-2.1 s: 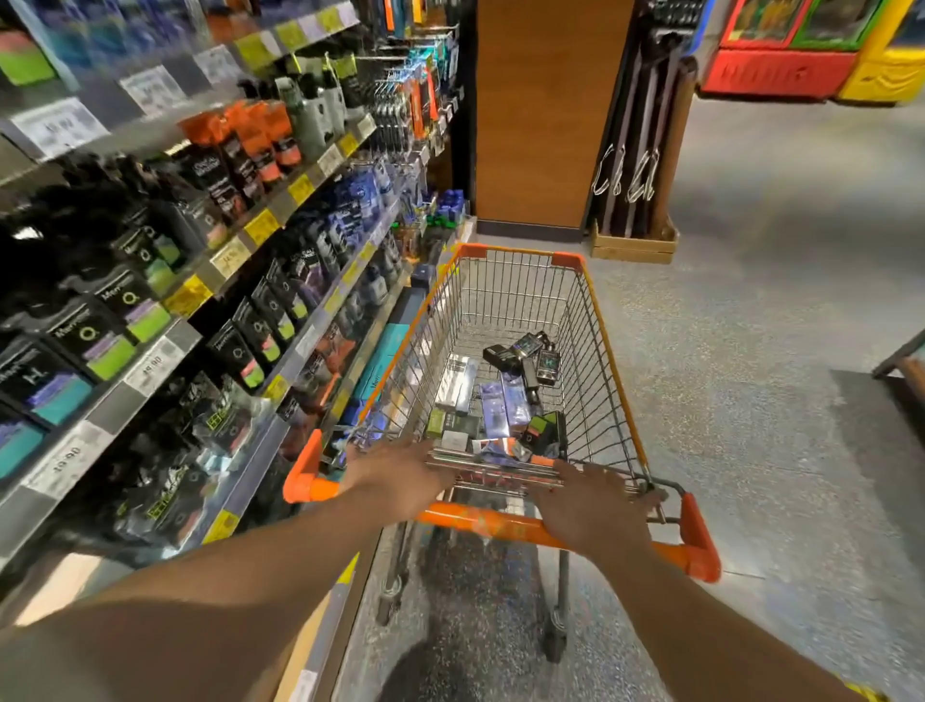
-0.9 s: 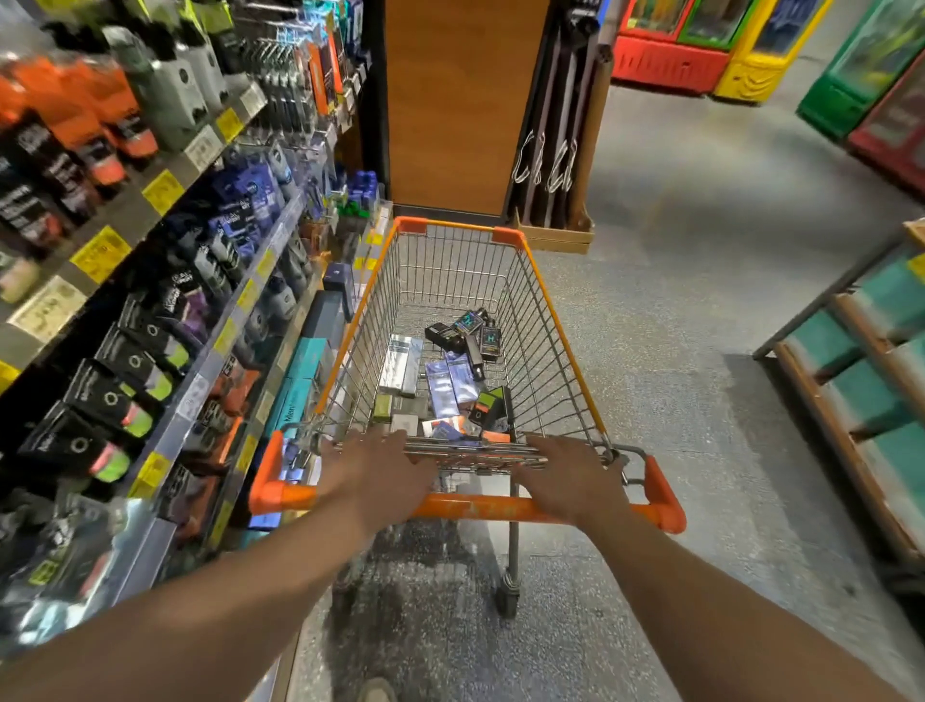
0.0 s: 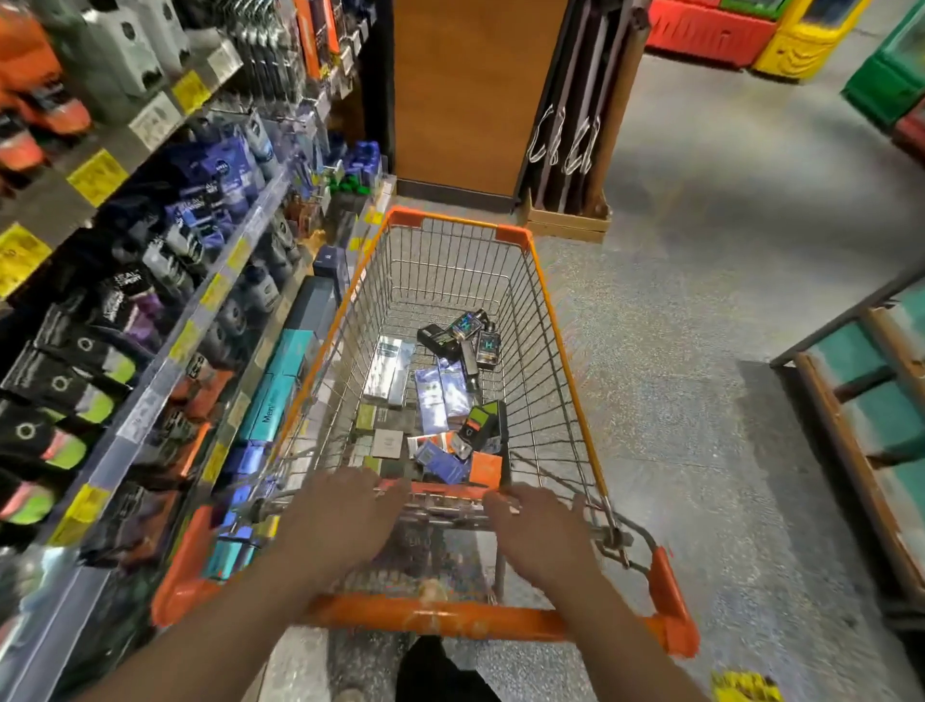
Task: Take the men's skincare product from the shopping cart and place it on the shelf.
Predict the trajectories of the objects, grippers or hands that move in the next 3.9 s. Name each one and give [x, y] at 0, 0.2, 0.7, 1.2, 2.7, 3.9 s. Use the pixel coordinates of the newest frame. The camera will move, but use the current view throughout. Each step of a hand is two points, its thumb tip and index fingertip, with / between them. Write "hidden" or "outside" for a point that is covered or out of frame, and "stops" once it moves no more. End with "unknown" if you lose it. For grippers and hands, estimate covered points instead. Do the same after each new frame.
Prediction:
black pump bottle with green O: [468, 358] [468, 358] [468, 358] [468, 358] [269, 258] hidden
left hand: [406, 485]/[381, 486] [421, 430]/[401, 450] [422, 365]/[408, 382] [416, 378]/[413, 380] [192, 148]/[173, 98] unknown
right hand: [491, 490]/[500, 488] [479, 457]/[481, 460] [469, 372]/[475, 380] [466, 371]/[478, 371] [271, 216]/[261, 219] unknown

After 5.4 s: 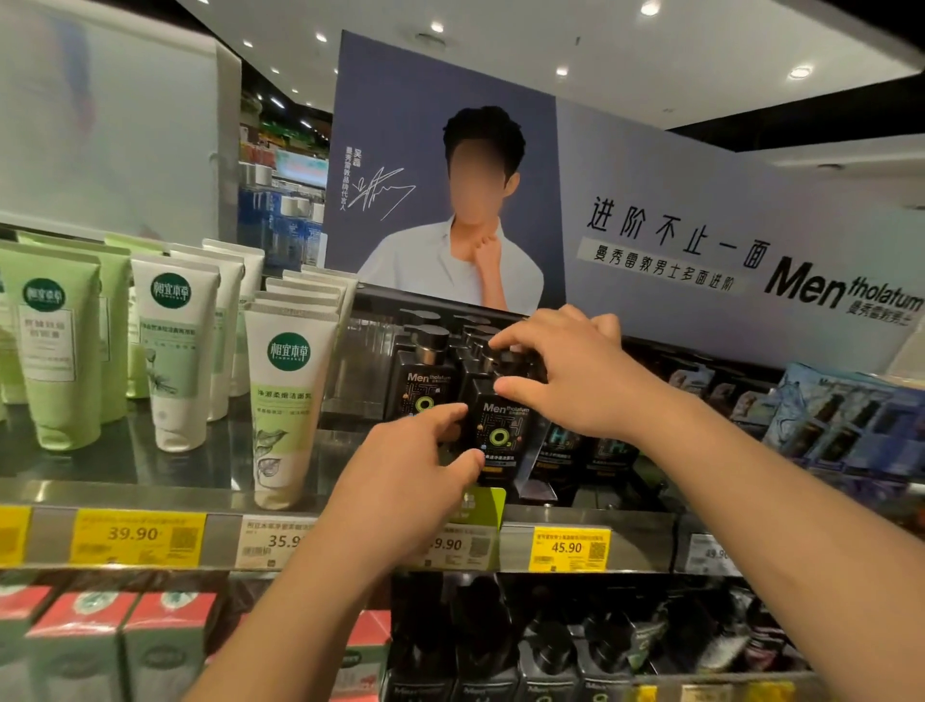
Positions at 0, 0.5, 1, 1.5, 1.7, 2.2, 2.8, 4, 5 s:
left hand: [484, 443]/[469, 384] [601, 455]/[550, 318] outside outside outside outside outside outside outside
right hand: [488, 370]/[485, 331] [604, 358]/[600, 311] outside outside outside outside outside outside outside

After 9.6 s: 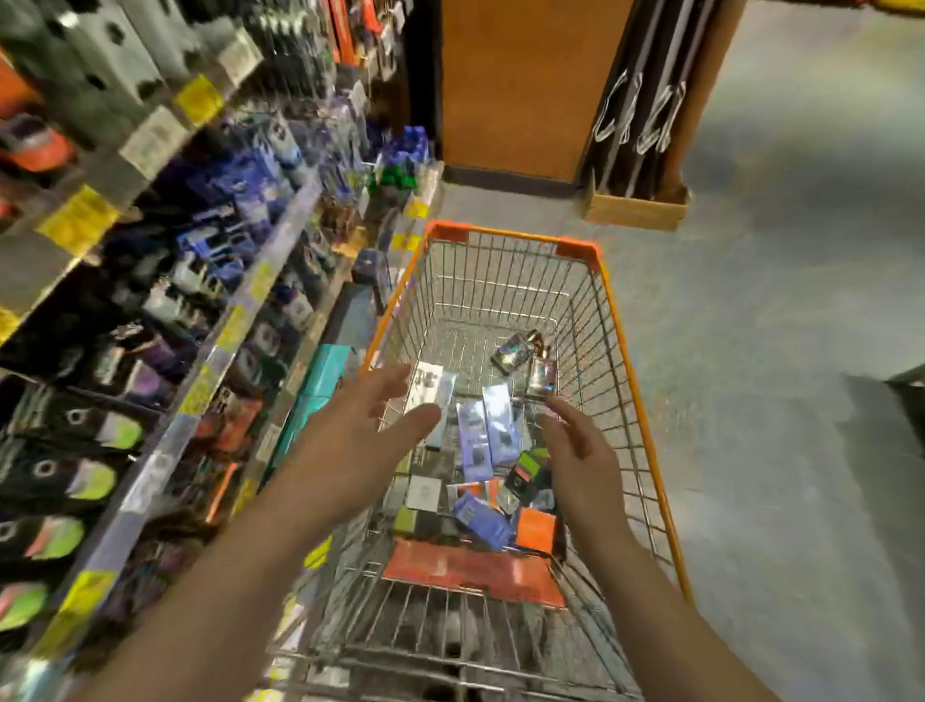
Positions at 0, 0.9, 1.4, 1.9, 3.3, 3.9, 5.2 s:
black pump bottle with teal H: [542, 375] [542, 375] [539, 375] [519, 350] hidden hidden hidden
left hand: [430, 402]/[410, 359] [464, 400]/[459, 393] [477, 415]/[471, 408] [470, 369]/[465, 356] unknown
right hand: [546, 420]/[545, 398] [525, 395]/[547, 387] [522, 388]/[541, 384] [500, 365]/[529, 362] unknown

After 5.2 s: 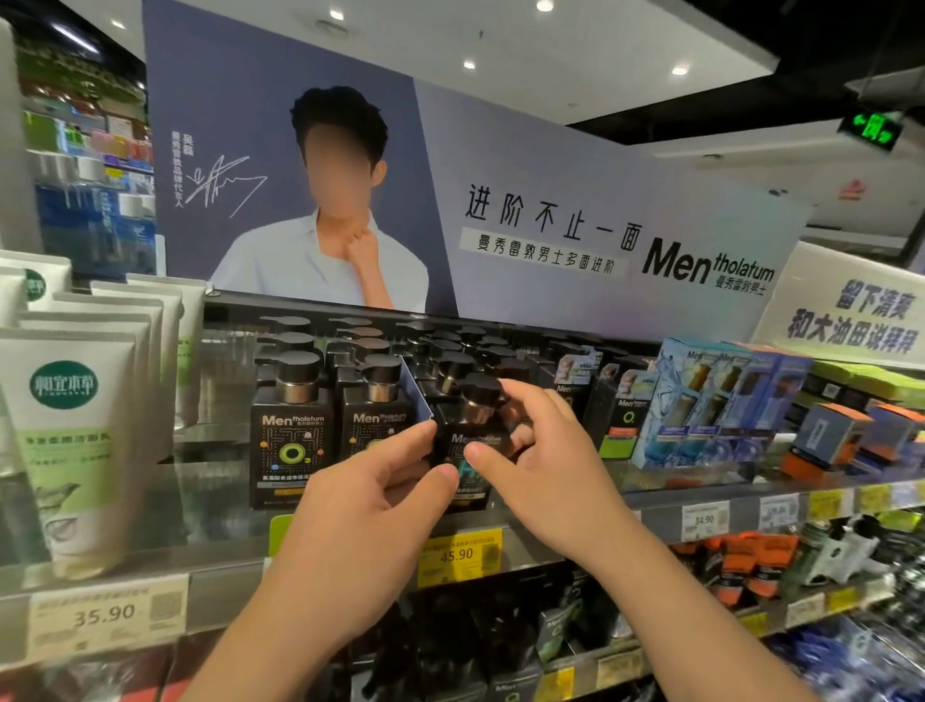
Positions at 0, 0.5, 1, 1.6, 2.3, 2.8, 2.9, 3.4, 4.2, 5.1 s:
left hand: [448, 463]/[434, 404] [449, 464]/[436, 402] [441, 473]/[436, 414] [570, 545]/[553, 475] outside outside outside outside outside outside
right hand: [469, 441]/[489, 374] [469, 454]/[485, 394] [464, 463]/[491, 395] [588, 508]/[598, 464] outside outside outside outside outside outside

